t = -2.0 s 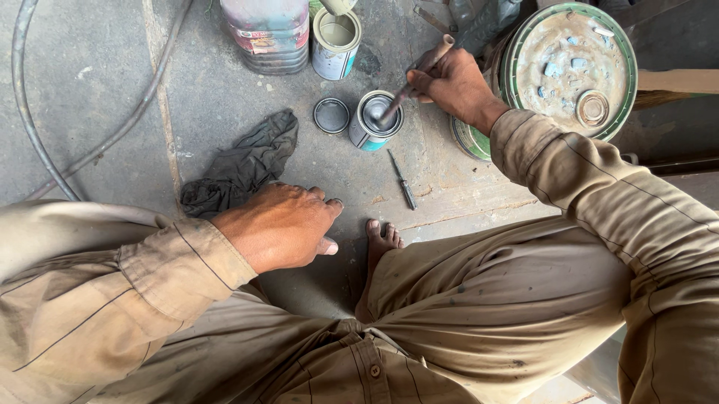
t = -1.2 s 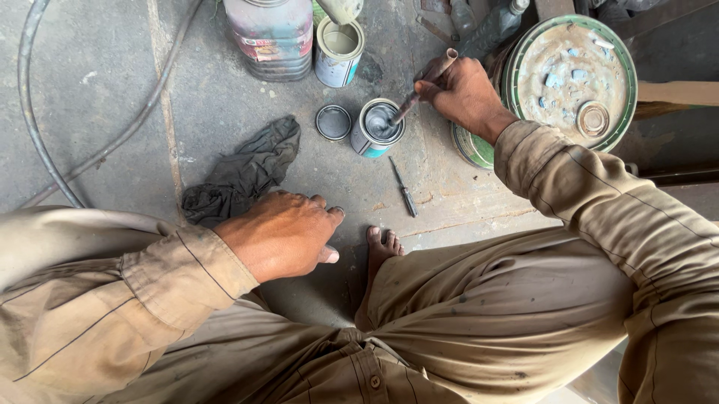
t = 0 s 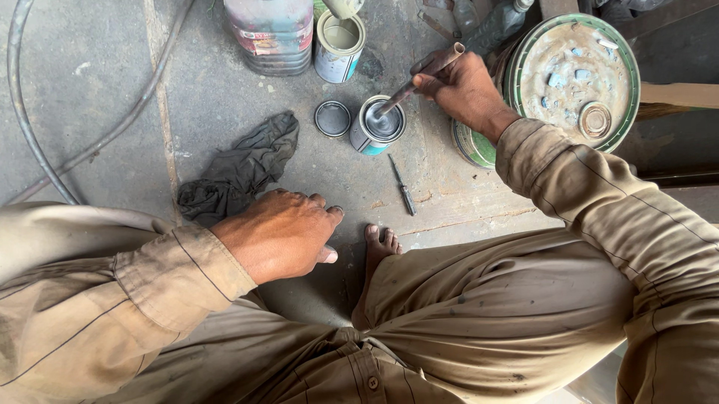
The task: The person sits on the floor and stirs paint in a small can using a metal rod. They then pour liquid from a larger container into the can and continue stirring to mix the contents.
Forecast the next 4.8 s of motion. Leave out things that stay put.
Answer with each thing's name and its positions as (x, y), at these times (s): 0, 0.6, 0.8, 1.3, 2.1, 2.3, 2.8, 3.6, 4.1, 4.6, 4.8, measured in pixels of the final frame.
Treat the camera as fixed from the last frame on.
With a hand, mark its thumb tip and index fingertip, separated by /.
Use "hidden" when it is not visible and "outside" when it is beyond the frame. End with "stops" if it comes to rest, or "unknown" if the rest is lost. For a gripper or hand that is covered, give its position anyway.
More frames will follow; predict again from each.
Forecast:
rusty metal rod: (417, 83) (417, 82) (417, 84) (411, 86) (416, 84) (410, 82) (419, 72) (410, 80) (408, 78) (424, 66) (427, 68)
right hand: (415, 82)/(414, 85) (417, 81)/(419, 84) (415, 84)/(420, 88) (408, 85)/(410, 89) (414, 84)/(418, 86) (407, 76)/(407, 80) (419, 64)/(423, 65) (397, 71)/(410, 81) (392, 79)/(405, 86) (425, 33)/(428, 48) (417, 45)/(423, 68)

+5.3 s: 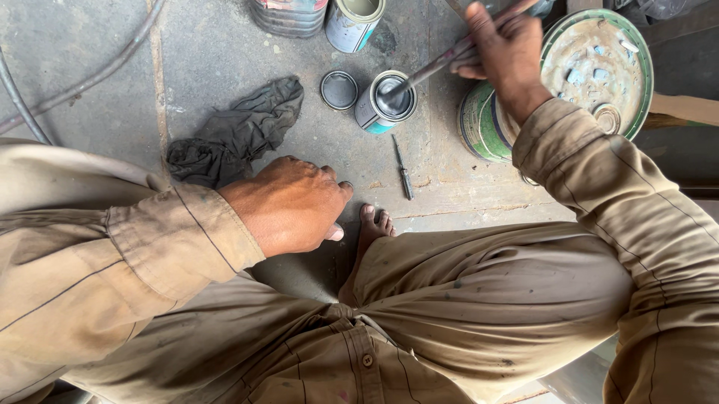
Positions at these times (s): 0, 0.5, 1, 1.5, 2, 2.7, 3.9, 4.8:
rusty metal rod: (457, 49) (465, 49) (463, 48) (464, 55) (462, 53) (460, 47) (455, 56) (454, 64)
right hand: (470, 10)/(464, 44) (477, 11)/(467, 42) (476, 12)/(466, 44) (470, 19)/(464, 51) (464, 21)/(458, 48) (461, 21)/(453, 47) (456, 29)/(451, 55) (445, 48)/(444, 66)

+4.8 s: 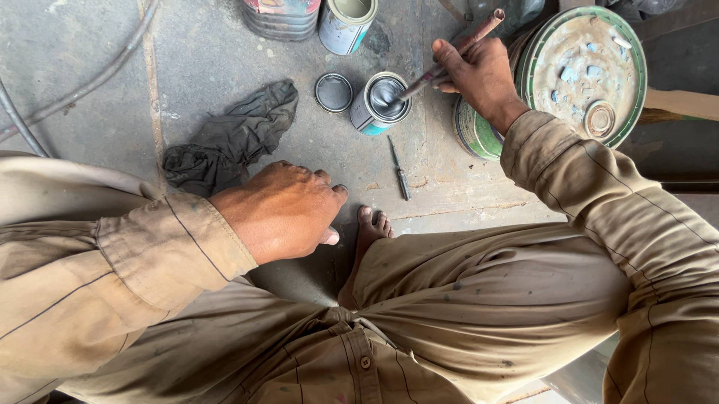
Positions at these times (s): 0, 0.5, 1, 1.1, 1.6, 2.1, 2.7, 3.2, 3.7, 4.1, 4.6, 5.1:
rusty metal rod: (446, 62) (440, 63) (443, 61) (438, 64) (443, 62) (444, 65) (453, 63) (445, 67) (440, 58) (447, 49) (444, 49) (409, 45)
left hand: (330, 241)/(322, 208) (330, 241)/(321, 210) (330, 242)/(322, 208) (330, 242)/(323, 207) (331, 243)/(325, 207) (331, 244)/(325, 208) (333, 244)/(327, 208) (332, 245)/(329, 208) (332, 244)/(335, 200) (328, 242)/(332, 198) (317, 236)/(328, 188) (372, 216)/(375, 173)
right hand: (436, 46)/(436, 64) (430, 54)/(431, 70) (435, 51)/(433, 60) (433, 56)/(430, 64) (434, 54)/(431, 63) (434, 54)/(433, 64) (441, 48)/(439, 65) (443, 48)/(439, 66) (430, 47)/(432, 65) (439, 31)/(440, 59) (425, 47)/(431, 60) (399, 38)/(403, 46)

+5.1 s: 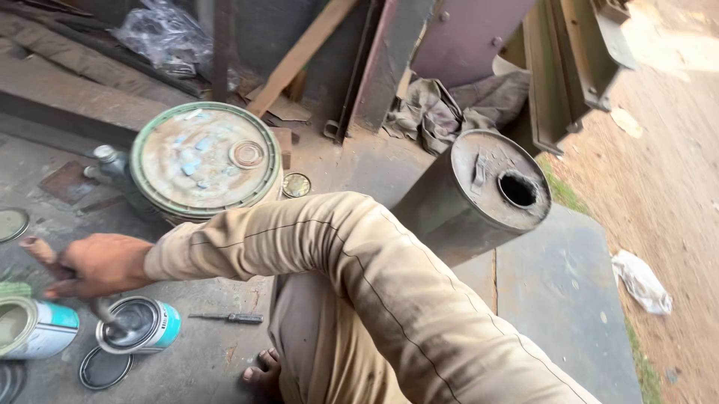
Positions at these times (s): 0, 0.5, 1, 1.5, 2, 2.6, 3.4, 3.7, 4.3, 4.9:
rusty metal rod: (73, 281) (74, 268) (71, 267) (76, 270) (74, 265) (66, 263) (77, 264) (63, 262) (77, 268) (72, 266)
left hand: (203, 399)/(178, 364) outside/(149, 388) outside outside outside outside outside stops
right hand: (51, 298)/(76, 281) (82, 270)/(87, 269) (47, 264)/(72, 255) (52, 268)/(70, 261) (54, 270)/(77, 264) (45, 266)/(67, 261) (57, 272)/(85, 262) (44, 263)/(71, 257) (61, 276)/(87, 268) (49, 273)/(76, 268)

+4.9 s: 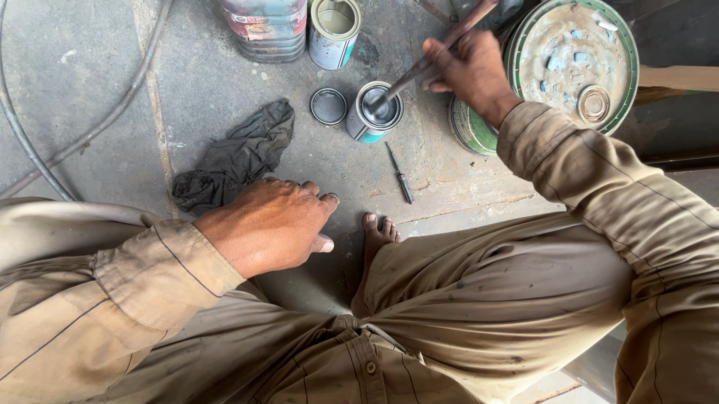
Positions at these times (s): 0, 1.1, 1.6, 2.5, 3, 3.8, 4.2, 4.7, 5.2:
left hand: (326, 248)/(321, 214) (326, 249)/(318, 214) (326, 250)/(318, 215) (327, 249)/(320, 214) (326, 250)/(320, 214) (319, 248)/(325, 202) (317, 245)/(322, 196) (323, 242)/(327, 198) (324, 244)/(329, 198)
right hand: (424, 46)/(425, 61) (428, 55)/(433, 70) (424, 61)/(430, 78) (421, 65)/(427, 77) (423, 60)/(426, 77) (415, 64)/(423, 81) (410, 58)/(420, 75) (422, 48)/(425, 63) (434, 40)/(436, 58)

